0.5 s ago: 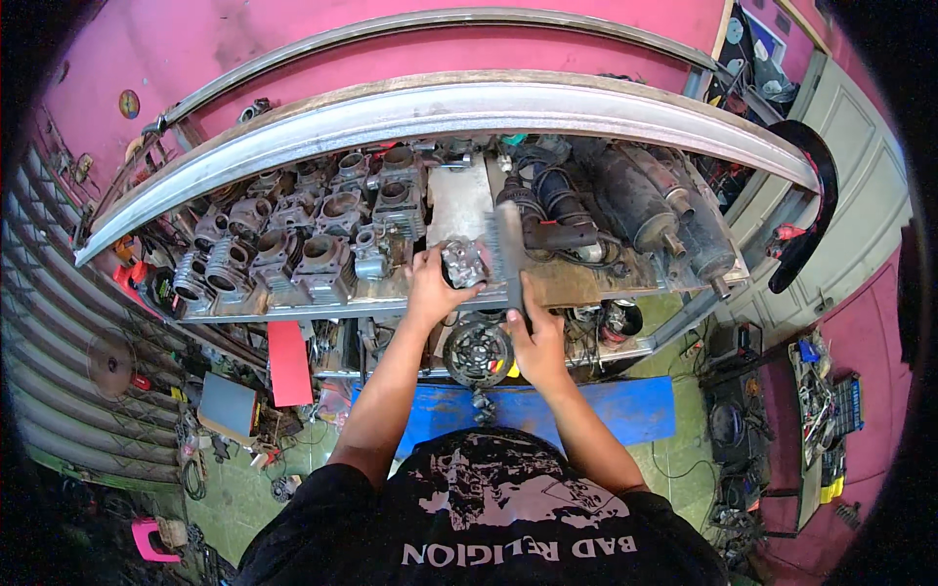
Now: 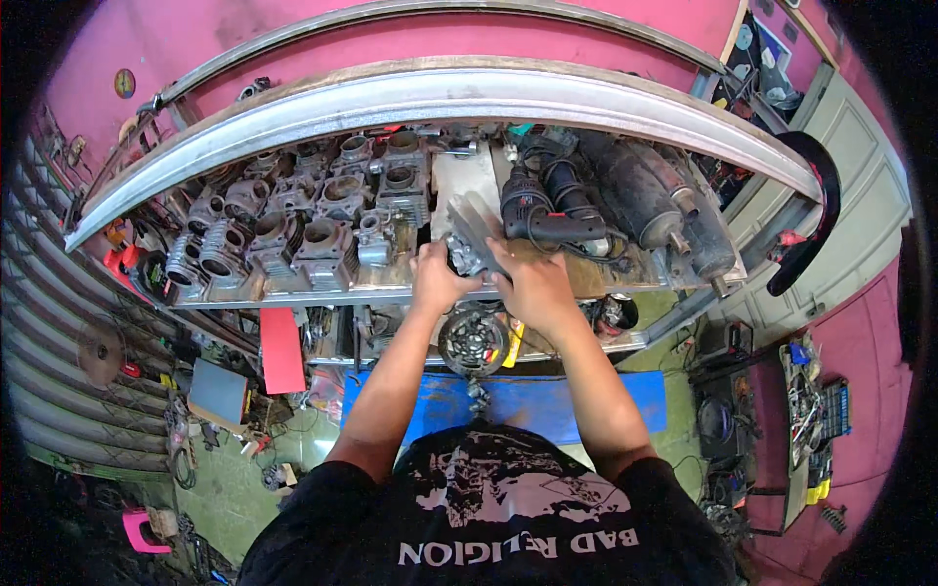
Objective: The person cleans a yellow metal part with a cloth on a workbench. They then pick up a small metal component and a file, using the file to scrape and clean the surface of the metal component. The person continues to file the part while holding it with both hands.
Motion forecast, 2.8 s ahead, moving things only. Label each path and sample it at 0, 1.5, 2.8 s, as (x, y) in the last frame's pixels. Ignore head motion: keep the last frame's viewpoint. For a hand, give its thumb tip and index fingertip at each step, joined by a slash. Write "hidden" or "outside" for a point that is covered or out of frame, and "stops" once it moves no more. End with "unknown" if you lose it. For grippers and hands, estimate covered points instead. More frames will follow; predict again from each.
flat metal file: (476, 237) (472, 241) (487, 256)
right hand: (501, 285)/(498, 247) (489, 301)/(487, 258) (497, 310)/(505, 265)

